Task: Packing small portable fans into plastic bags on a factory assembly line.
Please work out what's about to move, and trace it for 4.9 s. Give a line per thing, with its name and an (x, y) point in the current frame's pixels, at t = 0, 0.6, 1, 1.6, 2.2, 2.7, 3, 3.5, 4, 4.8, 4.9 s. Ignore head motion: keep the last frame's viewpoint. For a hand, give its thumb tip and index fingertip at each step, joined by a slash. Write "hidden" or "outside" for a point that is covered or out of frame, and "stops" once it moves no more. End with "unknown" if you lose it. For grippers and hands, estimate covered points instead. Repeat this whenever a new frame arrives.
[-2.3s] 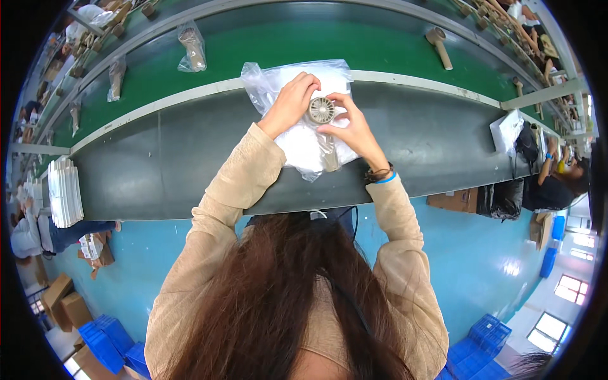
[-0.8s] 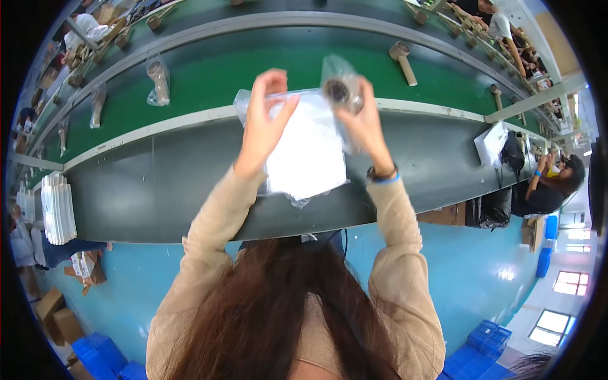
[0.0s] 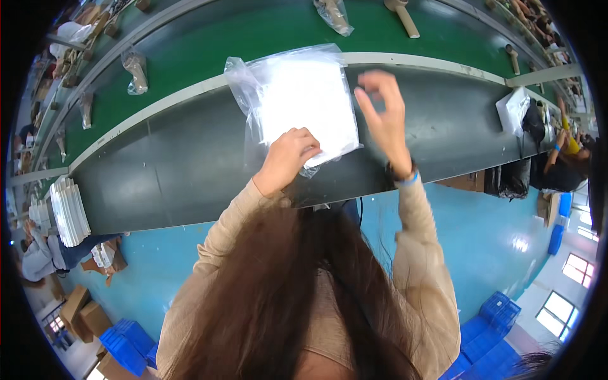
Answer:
beige handheld fan: (402, 14) (402, 14) (402, 14) (396, 15) (443, 169) (401, 155) (395, 130) (395, 103) (431, 77) (394, 30) (373, 22)
clear plastic bag: hidden (322, 117) (331, 115) (338, 123) (349, 123) (362, 121) (371, 111) (388, 114) (425, 79) (394, 32) (372, 25)
left hand: (315, 156)/(314, 151) (322, 132)/(319, 128) (335, 135)/(334, 133) (348, 140)/(349, 139) (370, 143)/(366, 140) (375, 126)/(372, 125) (377, 105)/(376, 105) (379, 74)/(373, 70) (422, 31)/(411, 25) (409, 37)/(410, 24) (397, 79)/(400, 67)
right hand: (359, 92)/(364, 78) (338, 141)/(341, 144) (350, 148)/(357, 152) (383, 6)/outside (440, 181)/(459, 180) (372, 161)/(408, 159) (371, 142)/(397, 118) (391, 125)/(400, 90) (440, 47)/(438, 50) outside outside

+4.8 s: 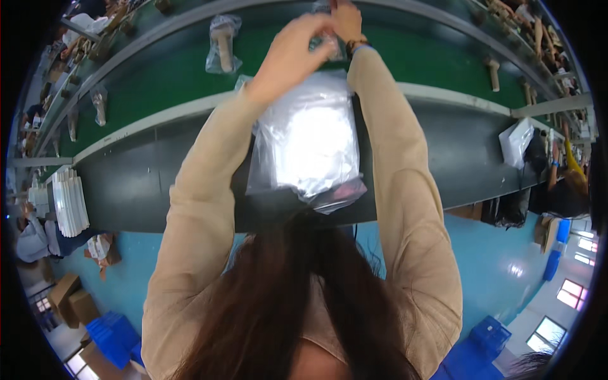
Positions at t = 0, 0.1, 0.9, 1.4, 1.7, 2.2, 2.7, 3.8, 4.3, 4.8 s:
beige handheld fan: (328, 40) (303, 35) (234, 61) stops
beige handheld fan: (492, 73) (492, 73) (492, 73) (492, 73) (492, 73) (492, 73) (489, 18) (374, 190) (359, 173) (337, 153)
clear plastic bag: (329, 42) (303, 38) (235, 63) stops
clear plastic bag: hidden hidden hidden (311, 143) (318, 140) (316, 144) (311, 150) (326, 139) (331, 141) (332, 138)
left hand: (323, 48)/(324, 32) (306, 102)/(309, 88) (313, 171)/(312, 165) (317, 164)/(314, 162) (310, 160)/(308, 159) (313, 171)/(310, 166) (309, 181)/(309, 178) (331, 147)/(332, 142) (340, 150)/(343, 145) (338, 127)/(335, 121)
right hand: (322, 5)/(325, 2) (309, 2)/outside (365, 171)/(362, 165) (334, 168)/(335, 170) (338, 167)/(340, 169) (461, 57)/(466, 50) (450, 39)/(457, 29) (371, 186)/(402, 178) (341, 169)/(374, 156) (327, 157)/(343, 124)

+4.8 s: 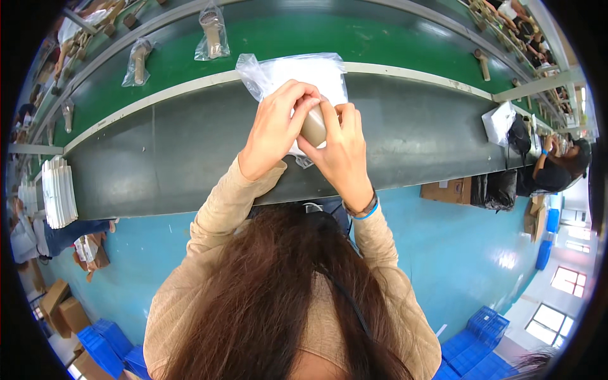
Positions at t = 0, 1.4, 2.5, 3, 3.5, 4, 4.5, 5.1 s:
beige handheld fan: (313, 125) (341, 93) (339, 32) (246, 23) stops
beige handheld fan: (482, 64) (482, 64) (482, 64) (482, 64) (482, 64) (482, 64) (449, 52) (433, 45)
clear plastic bag: (309, 109) (343, 96) (345, 33) (254, 26) stops
left hand: (316, 101)/(314, 96) (340, 55)/(336, 53) (337, 144)/(336, 137) (337, 135)/(334, 131) (340, 131)/(332, 129) (336, 143)/(333, 136) (326, 149)/(331, 140) (339, 142)/(338, 139)
right hand: (303, 136)/(322, 100) (366, 66)/(365, 68) (359, 5)/(360, 0) (413, 125)/(405, 119) (410, 133)/(401, 132) (446, 76)/(447, 76) (440, 64)/(450, 70) (430, 52)/(436, 49)

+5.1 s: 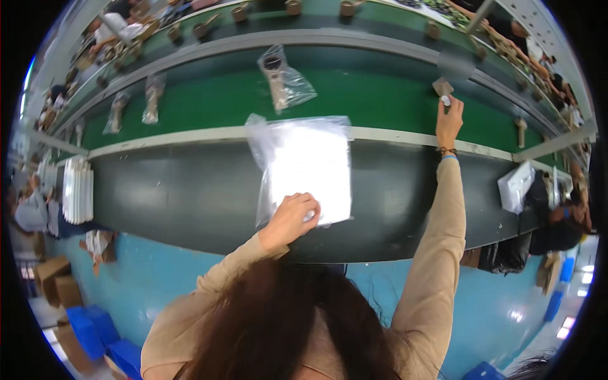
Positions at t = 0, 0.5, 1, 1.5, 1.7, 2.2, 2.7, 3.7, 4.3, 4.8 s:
beige handheld fan: (444, 92) (404, 84) (404, 85) (400, 88) (401, 87) (389, 169) (320, 256) (291, 215) (302, 157) (318, 151)
clear plastic bag: (309, 185) (299, 184) (300, 181) (304, 181) (304, 182) (303, 181) (301, 183) (289, 192) (298, 161) (322, 159)
left hand: (316, 217)/(316, 213) (322, 205)/(319, 201) (303, 204)/(302, 201) (303, 206)/(302, 201) (304, 208)/(303, 204) (308, 203)/(307, 199) (306, 189)/(306, 183) (311, 172)/(310, 166) (312, 112)/(310, 111) (323, 107)/(322, 103)
right hand: (442, 100)/(449, 96) (409, 95)/(419, 90) (404, 102)/(415, 100) (402, 73)/(402, 57) (397, 86)/(396, 67) (429, 148)/(412, 141) (334, 239)/(362, 232) (295, 199)/(312, 179) (315, 142)/(335, 141) (328, 137)/(333, 137)

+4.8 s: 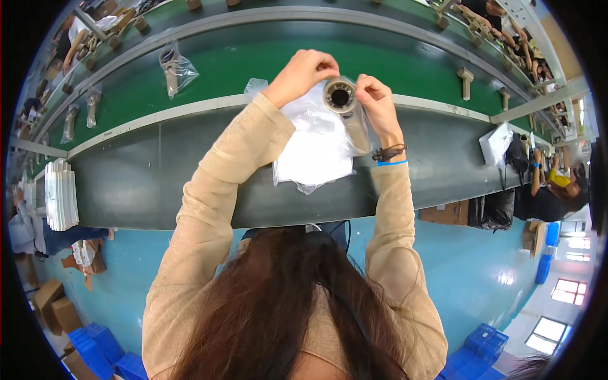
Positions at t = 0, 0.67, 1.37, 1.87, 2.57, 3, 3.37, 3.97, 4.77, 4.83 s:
beige handheld fan: (345, 104) (364, 68) (321, 50) (331, 45) stops
beige handheld fan: (465, 82) (465, 82) (465, 82) (465, 82) (465, 82) (435, 75) (440, 75) (400, 183) (376, 184) (371, 181)
clear plastic bag: (347, 114) (364, 70) (324, 51) (335, 47) stops
left hand: (336, 73)/(333, 70) (359, 31)/(355, 28) (324, 170)/(324, 163) (325, 166)/(325, 162) (320, 157)/(319, 145) (319, 175)/(318, 170) (327, 173)/(330, 158) (332, 171)/(340, 154) (337, 165)/(339, 158) (339, 164)/(341, 158)
right hand: (344, 98)/(348, 98) (375, 43)/(378, 45) (339, 21)/(342, 12) (363, 161)/(361, 164) (424, 111)/(425, 112) (432, 68)/(441, 63) (439, 71)/(448, 65) (377, 189)/(413, 179) (354, 183)/(389, 176) (349, 179)/(383, 170)

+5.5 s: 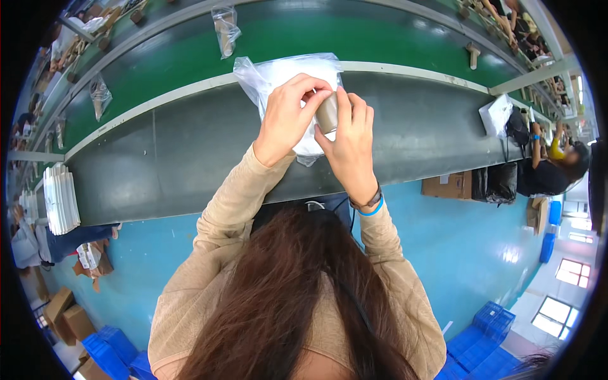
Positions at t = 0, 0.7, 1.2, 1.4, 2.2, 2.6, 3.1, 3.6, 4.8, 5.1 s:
beige handheld fan: (327, 112) (319, 100) (313, 105) (327, 105) (374, 34) (337, 30) (342, 19) stops
beige handheld fan: (473, 55) (473, 55) (473, 55) (473, 55) (473, 55) (473, 55) (473, 55) (473, 55) (434, 50) (445, 47)
clear plastic bag: (313, 109) (310, 120) (309, 116) (330, 118) (373, 39) (339, 33) (345, 22) stops
left hand: (325, 93)/(326, 89) (317, 73)/(318, 70) (314, 73)/(313, 72) (319, 74)/(318, 73) (356, 13)/outside (332, 169)/(335, 149) (314, 143)/(316, 137) (321, 146)/(316, 138) (319, 149)/(326, 137) (327, 137)/(327, 133)
right hand: (321, 128)/(341, 90) (327, 125)/(324, 77) (331, 110)/(337, 102) (339, 107)/(340, 102) outside outside (415, 92)/(409, 84) (419, 111)/(409, 112) (428, 40)/(434, 37) (442, 43)/(454, 38)

